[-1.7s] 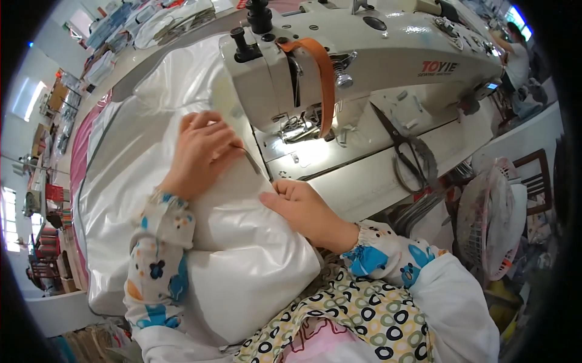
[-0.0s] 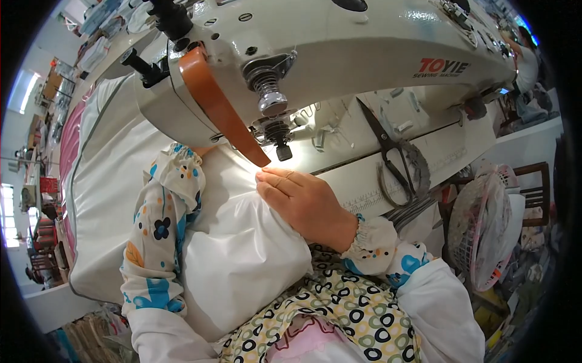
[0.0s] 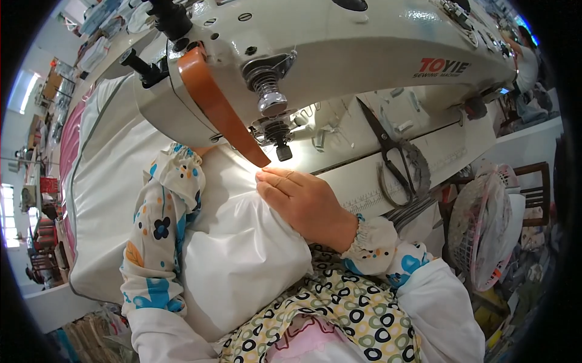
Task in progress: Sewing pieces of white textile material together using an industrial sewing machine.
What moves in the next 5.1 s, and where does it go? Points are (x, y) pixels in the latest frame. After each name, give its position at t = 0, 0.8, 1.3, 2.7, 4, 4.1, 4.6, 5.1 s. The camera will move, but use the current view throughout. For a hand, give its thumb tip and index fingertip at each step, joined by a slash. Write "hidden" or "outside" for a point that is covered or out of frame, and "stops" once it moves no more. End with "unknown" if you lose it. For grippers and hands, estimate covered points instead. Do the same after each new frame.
white fabric cover with grey piping: (205, 218) (210, 222) (150, 185) (165, 203) (112, 246) (119, 236) (145, 228) (143, 221)
left hand: (224, 126)/(225, 112) (192, 217)/(186, 198) (239, 166)/(226, 145) (217, 276)/(226, 259) outside outside (255, 227)/(267, 202) (251, 224)/(262, 197)
right hand: (269, 198)/(263, 186) (274, 193)/(267, 178) (268, 197)/(254, 183) (303, 188)/(299, 167) (248, 284)/(229, 271) (255, 281)/(236, 269) (265, 274)/(255, 267) (270, 263)/(262, 256)

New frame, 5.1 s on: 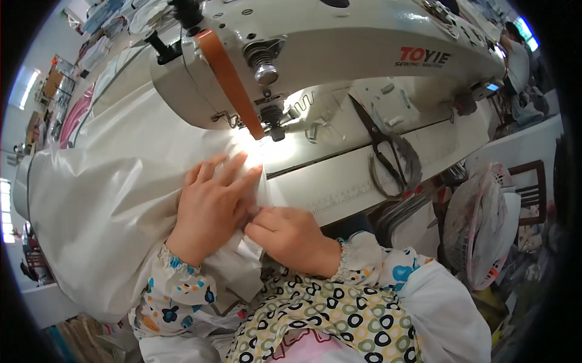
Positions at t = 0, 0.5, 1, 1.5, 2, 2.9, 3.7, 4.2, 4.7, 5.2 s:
white fabric cover with grey piping: (141, 191) (131, 183) (79, 174) (71, 145) (88, 173) (85, 176) (84, 162) (77, 168) (80, 157) (79, 153)
large dark scissors: (381, 143) (381, 143) (381, 143) (381, 143) (380, 147) (203, 167) (212, 163) (213, 181) (209, 180) (211, 177)
left hand: (245, 199)/(257, 171) (229, 165)/(230, 144) (162, 85)/(167, 72) (167, 83)/(170, 81) (149, 105)/(152, 110) (139, 109)/(143, 109) (135, 98)/(139, 94) (140, 124)/(131, 124) (149, 126)/(138, 129) (150, 122)/(138, 126)
right hand: (263, 240)/(255, 231) (255, 194)/(245, 187) (218, 212)/(192, 189) (228, 216)/(206, 194) (373, 187)/(384, 163) (133, 157)/(124, 211) (137, 157)/(138, 209) (144, 183)/(148, 224) (168, 161)/(153, 219) (166, 161)/(157, 217)

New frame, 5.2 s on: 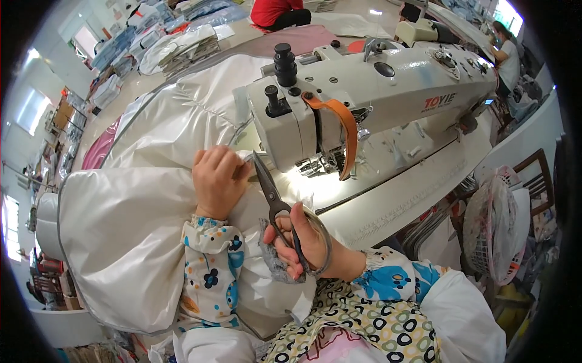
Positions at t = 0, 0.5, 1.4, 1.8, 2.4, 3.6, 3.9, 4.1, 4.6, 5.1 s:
white fabric cover with grey piping: (164, 191) (161, 192) (157, 186) (161, 184) (164, 190) (180, 192) (208, 217) (260, 229) (276, 229) (266, 226)
large dark scissors: (279, 213) (278, 216) (256, 212) (275, 216) (262, 218) (362, 242) (401, 172) (399, 166) stops
left hand: (245, 166)/(237, 169) (240, 155)/(247, 158) (233, 158)/(241, 157) (237, 155)/(244, 155) (240, 166)/(241, 163) (256, 156)/(255, 153) (278, 177)/(274, 156) (336, 247)/(335, 218) (342, 196)/(339, 192) (341, 226)/(349, 212)
right hand: (299, 198)/(266, 246) (299, 207)/(261, 246) (272, 199)/(233, 237) (291, 204)/(250, 241) (283, 202)/(238, 244) (368, 270)/(370, 245) (424, 193)/(428, 173) (394, 199)/(393, 184) (334, 236)/(334, 220) (347, 255)/(341, 247)

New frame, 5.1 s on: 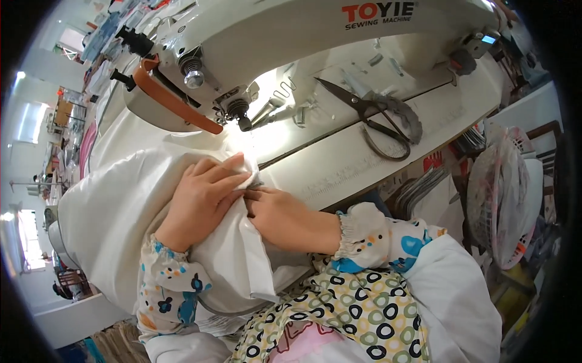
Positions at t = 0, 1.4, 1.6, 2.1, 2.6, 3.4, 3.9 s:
white fabric cover with grey piping: (141, 200) (162, 173) (163, 167) (158, 175) (142, 181) (152, 171) (150, 172)
left hand: (235, 194)/(245, 176) (243, 159)/(246, 144) (239, 156)/(241, 137) (232, 150)/(235, 145) (219, 156)/(231, 141) (246, 163)/(237, 142) (224, 144)/(222, 140)
right hand: (256, 228)/(250, 218) (285, 168)/(272, 158) (285, 161)/(271, 154) (259, 153)/(263, 143) (244, 154)/(237, 142) (257, 139)/(264, 126) (258, 142)/(260, 133)

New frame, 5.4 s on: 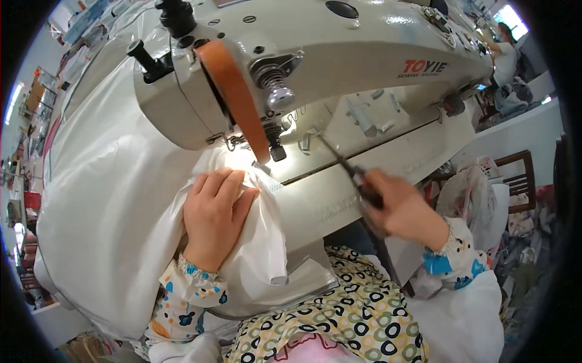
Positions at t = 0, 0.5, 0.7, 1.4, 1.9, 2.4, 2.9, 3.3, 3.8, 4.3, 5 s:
white fabric cover with grey piping: (141, 200) (121, 189) (73, 172) (123, 198) (133, 195) (141, 190) (141, 197) (141, 193) (143, 191) (144, 192) (139, 191)
large dark scissors: (360, 181) (307, 208) (312, 229) (302, 223) (295, 226) (329, 209) (377, 147) stops
left hand: (250, 191)/(243, 178) (233, 192)/(223, 177) (227, 217)/(213, 198) (240, 201)/(231, 186) (247, 190)/(236, 182) (246, 180)/(241, 180) (233, 177)/(242, 167) (252, 177)/(250, 172) (255, 177)/(248, 178) (249, 173)/(246, 164) (234, 167)/(236, 159)
right hand: (367, 202)/(371, 182) (290, 239)/(314, 228) (295, 294)/(302, 265) (277, 248)/(304, 264) (282, 244)/(298, 260) (332, 234)/(332, 232) (274, 189)/(275, 179) (272, 166)/(272, 175) (270, 159)/(286, 155) (276, 167)/(275, 154) (261, 161)/(265, 160)

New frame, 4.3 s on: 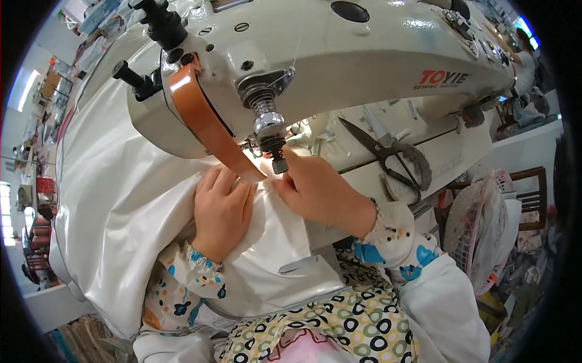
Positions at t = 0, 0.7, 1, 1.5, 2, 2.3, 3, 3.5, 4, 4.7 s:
white fabric cover with grey piping: (145, 200) (141, 198) (142, 196) (131, 193) (124, 173) (131, 210) (121, 198) (123, 195) (105, 179) (102, 141)
left hand: (250, 185)/(247, 175) (236, 178)/(238, 170) (238, 182)/(237, 169) (227, 207)/(226, 187) (157, 213)/(159, 186) (269, 253)/(262, 214) (256, 230)/(258, 199) (252, 214)/(255, 194) (214, 182)/(224, 168) (218, 156)/(214, 141)
right hand: (277, 182)/(278, 167) (262, 175)/(267, 173) (267, 172)/(270, 166) (273, 164)/(285, 152) (228, 284)/(236, 281) (283, 302)/(281, 297) (272, 191)/(257, 183) (273, 188)/(282, 188) (289, 163)/(291, 149) (291, 125)/(285, 130)

